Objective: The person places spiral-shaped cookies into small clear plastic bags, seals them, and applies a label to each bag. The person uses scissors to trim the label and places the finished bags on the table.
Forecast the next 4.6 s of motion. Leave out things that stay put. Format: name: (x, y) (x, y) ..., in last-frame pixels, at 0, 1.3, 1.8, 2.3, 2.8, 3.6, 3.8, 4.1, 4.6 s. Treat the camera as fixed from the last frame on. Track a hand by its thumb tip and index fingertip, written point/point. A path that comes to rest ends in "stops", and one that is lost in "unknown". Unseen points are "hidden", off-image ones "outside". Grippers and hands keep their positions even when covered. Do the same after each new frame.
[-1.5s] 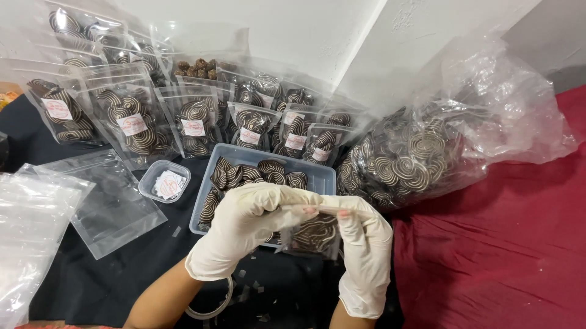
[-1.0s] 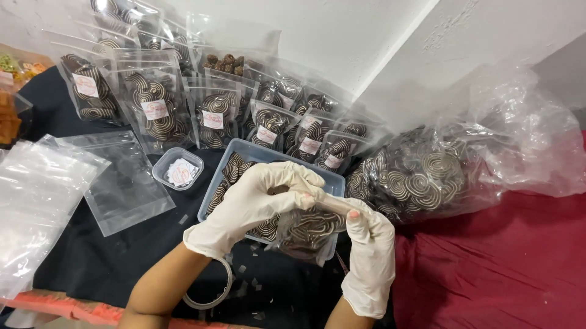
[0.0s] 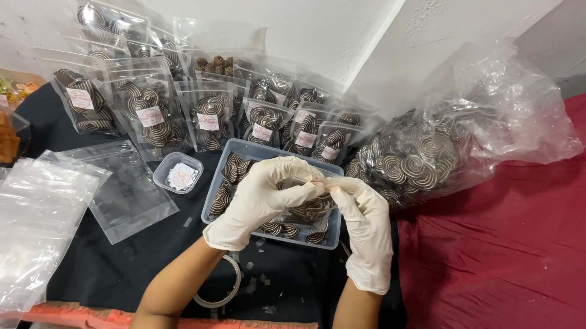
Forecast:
small clear bag of spiral cookies: (308, 205) (278, 299) (277, 292) stops
white paper label with red print: hidden hidden hidden hidden hidden hidden (178, 176) (230, 233) (274, 293)
left hand: (323, 189)/(322, 181) (195, 227)/(193, 218) (176, 176)/(188, 172) (173, 162)/(171, 161) (182, 177)/(182, 167) (172, 167)/(168, 171) (171, 165)/(167, 167) (220, 220)/(210, 236) (265, 281)/(258, 285)
right hand: (328, 188)/(326, 181) (301, 266)/(292, 266) (319, 280)/(323, 258) (319, 281)/(319, 262) (314, 279)/(312, 262) (319, 283)/(317, 267) (324, 284)/(323, 265) (292, 279)/(288, 265) (287, 294)/(287, 289)

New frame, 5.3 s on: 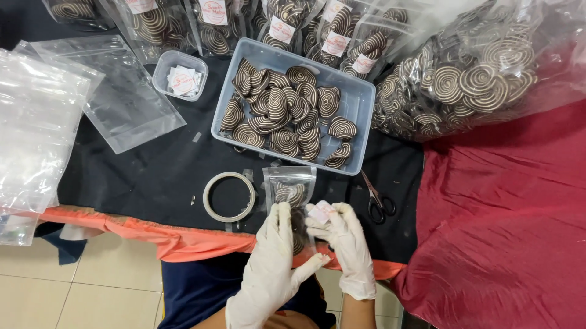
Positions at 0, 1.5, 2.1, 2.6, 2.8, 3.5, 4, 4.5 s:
small clear bag of spiral cookies: (291, 208) (302, 210) (301, 208) (303, 208) (313, 215) (316, 214) stops
white paper label with red print: (320, 213) (317, 220) (315, 222) (324, 211) (329, 216) (326, 201) (319, 195) (314, 195)
left hand: (326, 260)/(284, 203) (293, 205)/(292, 181) (282, 205)/(286, 192) (302, 212)/(302, 184) (306, 215)/(308, 188) (300, 203)/(304, 183) (305, 219)/(313, 192) (298, 234)/(290, 183)
right hand: (332, 208)/(330, 211) (326, 220)/(323, 219) (324, 220)/(320, 221) (335, 213)/(332, 211) (334, 211)/(331, 214) (335, 200)/(330, 198) (324, 196)/(328, 187) (336, 193)/(336, 185)

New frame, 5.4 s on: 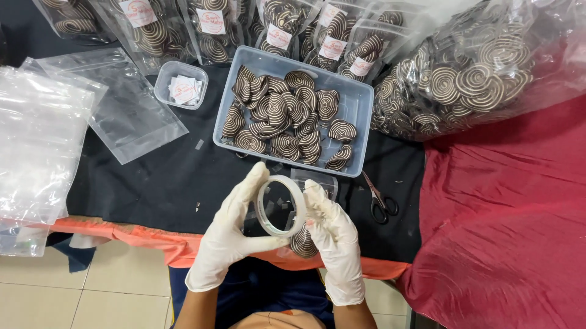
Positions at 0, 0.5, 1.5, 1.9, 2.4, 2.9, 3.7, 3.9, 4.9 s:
roll of clear tape: (280, 207) (305, 224) (309, 270) (302, 275) (292, 258) (285, 247) (267, 242) (264, 247) (263, 263)
black-handled scissors: (379, 200) (379, 200) (379, 200) (379, 200) (376, 198) (373, 195) (386, 210) (334, 254) (314, 251)
left hand: (287, 243)/(259, 169) (303, 258)/(296, 186) (315, 308)/(323, 199) (304, 315)/(320, 219) (291, 291)/(311, 199) (288, 281)/(300, 193) (266, 277)/(286, 191) (258, 278)/(283, 191) (257, 295)/(295, 220)
right hand: (310, 218)/(313, 188) (327, 208)/(325, 207) (324, 198)/(318, 197) (337, 190)/(332, 179) (383, 210)/(390, 198) (369, 206)/(380, 202) (378, 216)/(381, 199) (338, 266)/(325, 237) (313, 268)/(301, 241)

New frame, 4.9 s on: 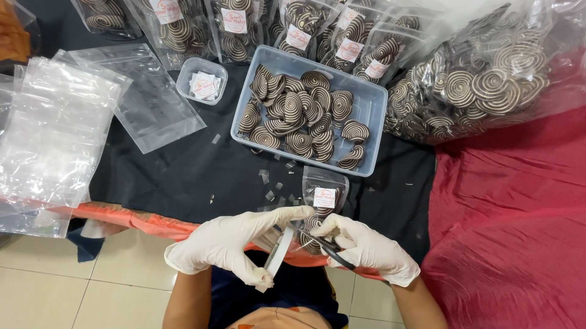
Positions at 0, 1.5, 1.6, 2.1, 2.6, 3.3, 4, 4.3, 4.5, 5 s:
roll of clear tape: (278, 253) (272, 258) (271, 260) (274, 258) (254, 216) (240, 191) stops
black-handled scissors: (325, 247) (329, 252) (332, 255) (334, 270) (367, 237) (380, 247) (372, 241) (355, 238) (349, 236) (382, 211)
left hand: (273, 282)/(310, 214) (262, 272)/(316, 210) (262, 273)/(313, 208) (263, 272)/(312, 204) (256, 242)/(264, 164) (286, 203)/(296, 190) (316, 228)/(318, 197) (298, 203)/(292, 182) (288, 189)/(282, 176) (314, 203)/(306, 178)
right hand: (324, 262)/(313, 236) (329, 269)/(315, 242) (333, 272)/(314, 244) (334, 257)/(310, 275) (399, 258)/(346, 238) (398, 279)/(369, 250) (394, 269)/(362, 240) (375, 261)/(344, 234) (368, 245)/(346, 228) (381, 224)/(388, 206)

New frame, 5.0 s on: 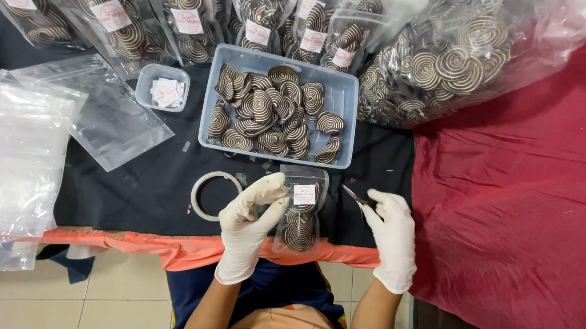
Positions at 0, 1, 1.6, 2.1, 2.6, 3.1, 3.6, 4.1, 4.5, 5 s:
black-handled scissors: (361, 201) hidden hidden (371, 208) stops
left hand: (288, 202)/(276, 178) (290, 193)/(278, 180) (290, 191)/(278, 177) (292, 191)/(282, 177) (295, 190)/(278, 172) (292, 190)/(273, 168) (297, 194)/(298, 174) (318, 204)/(307, 176) (309, 196)/(304, 171) (296, 194)/(306, 174)
right hand: (363, 213)/(368, 195) (317, 196)/(322, 181) (319, 195)/(325, 183) (321, 195)/(326, 184) (318, 194)/(327, 183) (315, 197)/(326, 180) (316, 196)/(322, 181) (309, 197)/(313, 181) (306, 192)/(308, 179) (317, 196)/(316, 180)

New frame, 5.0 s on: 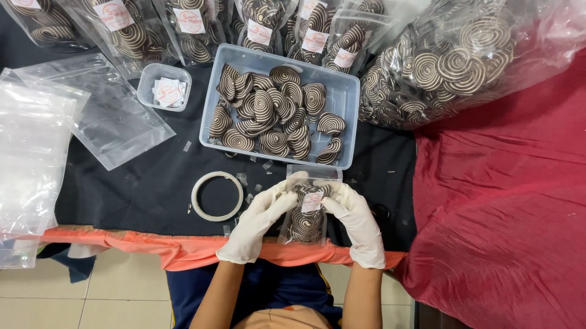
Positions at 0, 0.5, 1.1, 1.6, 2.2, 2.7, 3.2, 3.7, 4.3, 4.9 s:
small clear bag of spiral cookies: (309, 207) (306, 207) (307, 207) (304, 210) (1, 5) (23, 9) outside stops
white paper label with red print: (312, 202) (309, 200) (310, 201) (306, 204) (5, 11) (6, 2) outside stops
empty clear plastic bag: hidden hidden hidden hidden hidden hidden hidden outside (157, 230) (225, 135)
left hand: (295, 196)/(305, 176) (309, 197)/(303, 173) (300, 196)/(300, 173) (302, 203)/(298, 182) outside outside outside (65, 126)/outside (178, 276)/(199, 131) (245, 194)/(291, 56)
right hand: (316, 198)/(316, 182) (318, 198)/(316, 176) (322, 197)/(319, 175) (318, 199)/(314, 175) (309, 211)/(302, 186) (301, 211)/(299, 186) (295, 208)/(292, 189) (292, 211)/(289, 193) (277, 204)/(275, 170) (289, 128)/(291, 101)

